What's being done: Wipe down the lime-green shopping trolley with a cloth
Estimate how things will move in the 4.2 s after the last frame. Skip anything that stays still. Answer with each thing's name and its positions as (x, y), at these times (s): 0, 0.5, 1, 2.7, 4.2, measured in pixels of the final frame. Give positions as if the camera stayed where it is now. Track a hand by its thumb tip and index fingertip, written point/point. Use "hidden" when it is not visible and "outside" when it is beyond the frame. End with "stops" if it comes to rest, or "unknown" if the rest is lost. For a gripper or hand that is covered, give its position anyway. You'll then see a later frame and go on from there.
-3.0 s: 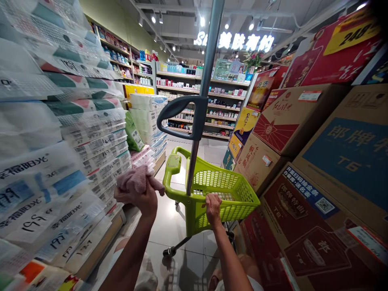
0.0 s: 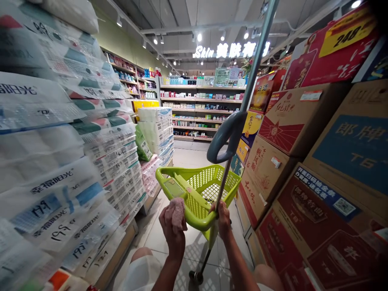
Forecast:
pink cloth: (176, 213) (175, 191) (185, 183) (184, 208) (167, 214)
left hand: (175, 210)/(169, 201) (177, 196)/(178, 187) (190, 189)/(188, 185) (184, 208)/(179, 202) (174, 209)/(170, 201)

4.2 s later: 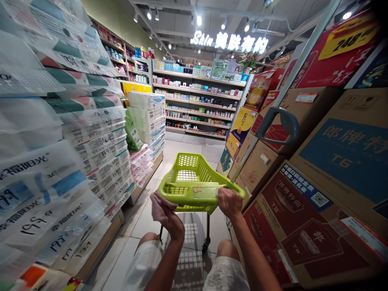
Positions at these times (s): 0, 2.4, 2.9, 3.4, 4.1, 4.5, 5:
pink cloth: (160, 207) hidden (168, 200) (171, 196) (176, 191) (192, 200) (184, 198)
right hand: (220, 190)/(220, 198) (223, 192)/(216, 188) (224, 191)/(218, 188) (226, 192)/(219, 189) (223, 207)/(216, 209) (221, 204)/(216, 210) (232, 206)/(228, 216)

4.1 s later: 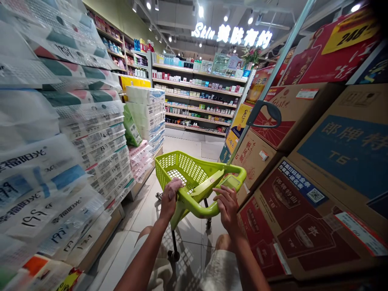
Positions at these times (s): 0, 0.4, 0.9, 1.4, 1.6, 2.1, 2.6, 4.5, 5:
lime-green shopping trolley: (191, 183) (190, 185) (189, 188) (189, 189) (189, 188) (189, 191) (191, 190) stops
pink cloth: (173, 188) (190, 197) (182, 195) (181, 209) (166, 192) (166, 195) (166, 198) (179, 195) (177, 189)
left hand: (178, 191)/(182, 186) (188, 198)/(195, 190) (183, 202)/(187, 192) (180, 209)/(179, 200) (171, 199)/(171, 194) unknown
right hand: (219, 203)/(213, 205) (218, 201)/(213, 206) (228, 202)/(224, 212) (225, 206)/(226, 218) (224, 207)/(227, 220) (228, 208)/(232, 221) (229, 209)/(233, 222) (238, 208)/(241, 221) (217, 203)/(214, 196)

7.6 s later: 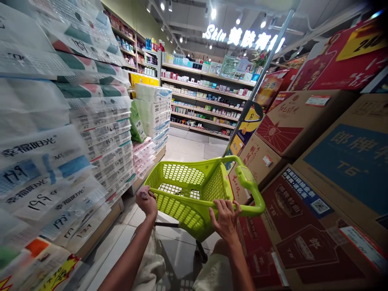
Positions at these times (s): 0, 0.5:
right hand: (213, 207)/(212, 204) (227, 208)/(227, 202)

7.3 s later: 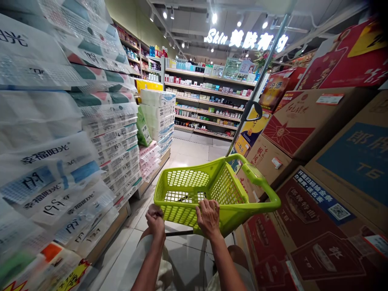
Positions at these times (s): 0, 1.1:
pink cloth: (154, 211) (170, 220)
left hand: (156, 212)/(151, 206) (164, 227)/(175, 216)
right hand: (198, 206)/(197, 207) (212, 211)/(207, 207)

